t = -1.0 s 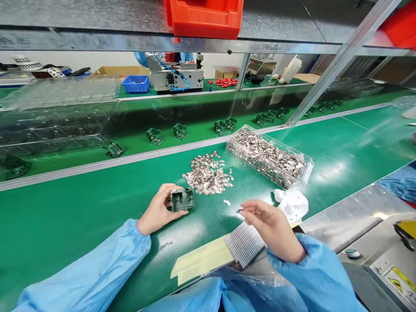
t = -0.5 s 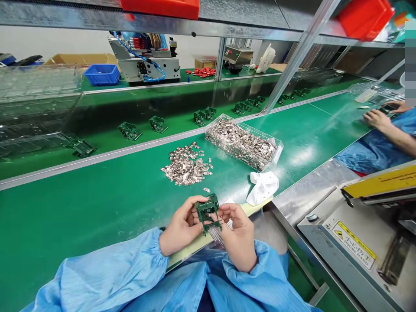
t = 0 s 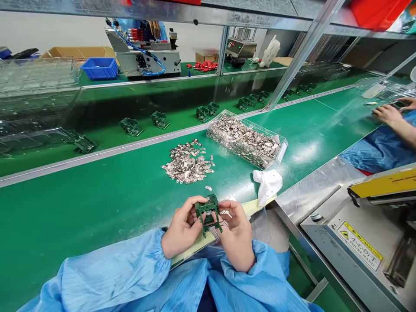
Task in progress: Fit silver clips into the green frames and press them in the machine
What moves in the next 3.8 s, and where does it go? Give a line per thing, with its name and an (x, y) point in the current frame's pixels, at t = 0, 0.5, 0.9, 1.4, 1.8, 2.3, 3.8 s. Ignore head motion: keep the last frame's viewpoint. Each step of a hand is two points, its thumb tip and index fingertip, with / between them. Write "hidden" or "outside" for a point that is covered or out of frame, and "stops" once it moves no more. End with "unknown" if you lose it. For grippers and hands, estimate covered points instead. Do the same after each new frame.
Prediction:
green plastic frame: (209, 215) (218, 223) (240, 225) (242, 212) (241, 209) (241, 207) outside
left hand: (207, 214)/(207, 203) (216, 221)/(216, 209) (236, 223)/(238, 209) (244, 213)/(237, 199) (242, 211)/(239, 198) (239, 210)/(237, 196) outside
right hand: (213, 213)/(219, 208) (222, 222)/(229, 222) (255, 231)/(254, 231) (245, 224)/(237, 235) (244, 229)/(236, 235) (244, 236)/(242, 240) unknown

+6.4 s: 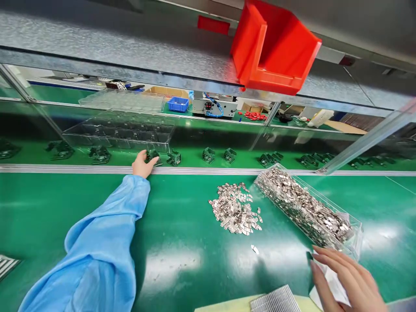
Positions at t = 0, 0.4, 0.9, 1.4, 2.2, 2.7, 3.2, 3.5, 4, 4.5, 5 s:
green plastic frame: (152, 157) (164, 155) stops
green plastic frame: (99, 155) (99, 155) (129, 176) (175, 218) (256, 267) (277, 301) (271, 300) (276, 307) (297, 311) (305, 305) outside
small silver clip: hidden hidden hidden (261, 249) (283, 300) hidden hidden hidden hidden hidden hidden
left hand: (158, 158)/(146, 150) (112, 153)/(79, 148) (129, 175)/(119, 169) (170, 238)/(170, 195) (264, 292)/(247, 250) outside/(275, 282) (270, 298)/(269, 280) (270, 302)/(272, 285) outside/(293, 296) outside/(296, 287) outside/(299, 291)
right hand: (301, 263)/(301, 250) (255, 221)/(255, 214) (256, 217)/(254, 220) (267, 249)/(261, 244) (292, 304)/(286, 309) (281, 303)/(281, 311) (282, 304)/(279, 304) (284, 310)/outside outside outside outside

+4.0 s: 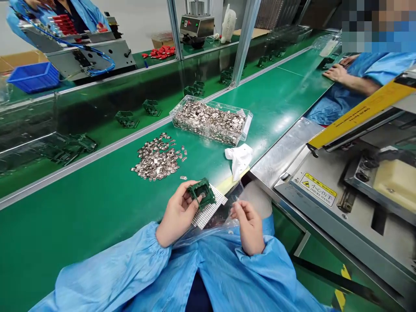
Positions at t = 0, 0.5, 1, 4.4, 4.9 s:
green plastic frame: hidden hidden hidden (76, 144) (57, 156)
green plastic frame: (202, 193) (212, 185) (212, 189) hidden hidden
left hand: (205, 199)/(201, 186) (213, 189)/(208, 179) (210, 192)/(208, 180) (61, 150)/(41, 142) unknown
right hand: (230, 203)/(228, 205) (221, 202)/(216, 211) (225, 198)/(219, 199) unknown

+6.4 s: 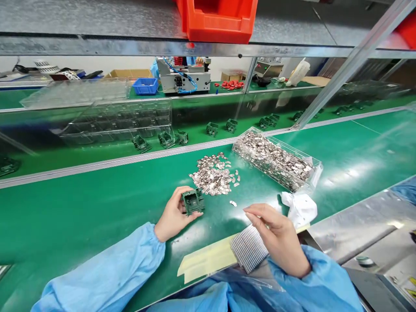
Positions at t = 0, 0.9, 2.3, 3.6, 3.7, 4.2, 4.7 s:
green plastic frame: (192, 202) (249, 230) (301, 240) (276, 242) (279, 246) outside hidden
left hand: (201, 212)/(194, 192) (237, 232)/(239, 219) (276, 232)/(265, 214) (254, 242)/(261, 229) (255, 243)/(263, 231) outside unknown
right hand: (249, 214)/(242, 212) (245, 230)/(244, 235) (275, 250)/(264, 255) (268, 243)/(266, 242) (266, 243)/(266, 248) outside unknown

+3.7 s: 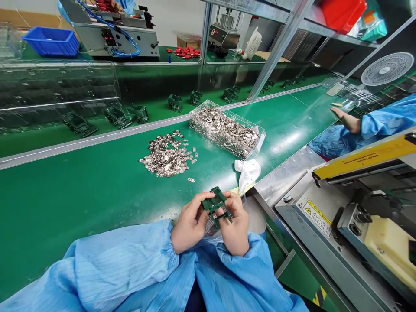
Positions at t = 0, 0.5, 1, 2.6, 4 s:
green plastic frame: hidden hidden outside (82, 140) (65, 124)
green plastic frame: (216, 206) (283, 249) outside hidden hidden
left hand: (207, 209)/(214, 197) (277, 253)/(298, 238) outside (84, 146)/(68, 131) (8, 161)/outside
right hand: (216, 206)/(217, 210) (283, 272)/(300, 237) outside (234, 179)/(233, 177) (198, 146)/(200, 144)

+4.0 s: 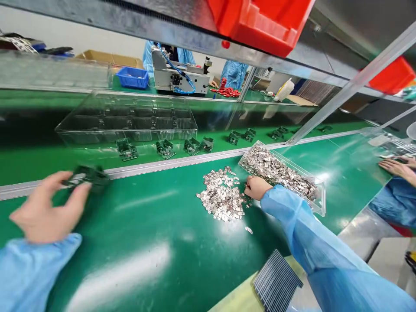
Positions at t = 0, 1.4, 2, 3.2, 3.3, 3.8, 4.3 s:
green plastic frame: (89, 179) (332, 300) (319, 299) outside outside (359, 302) (352, 294)
left hand: (105, 189)/(88, 174) (300, 293)/(272, 250) (284, 292)/(277, 261) (306, 297)/(292, 269) (311, 289)/(292, 260) (310, 276)/(292, 249) (308, 274)/(291, 247)
right hand: (246, 188)/(248, 185) (320, 292)/(304, 284) (293, 287)/(290, 289) outside/(314, 309) outside/(301, 307) (300, 288)/(285, 291) (279, 299)/outside

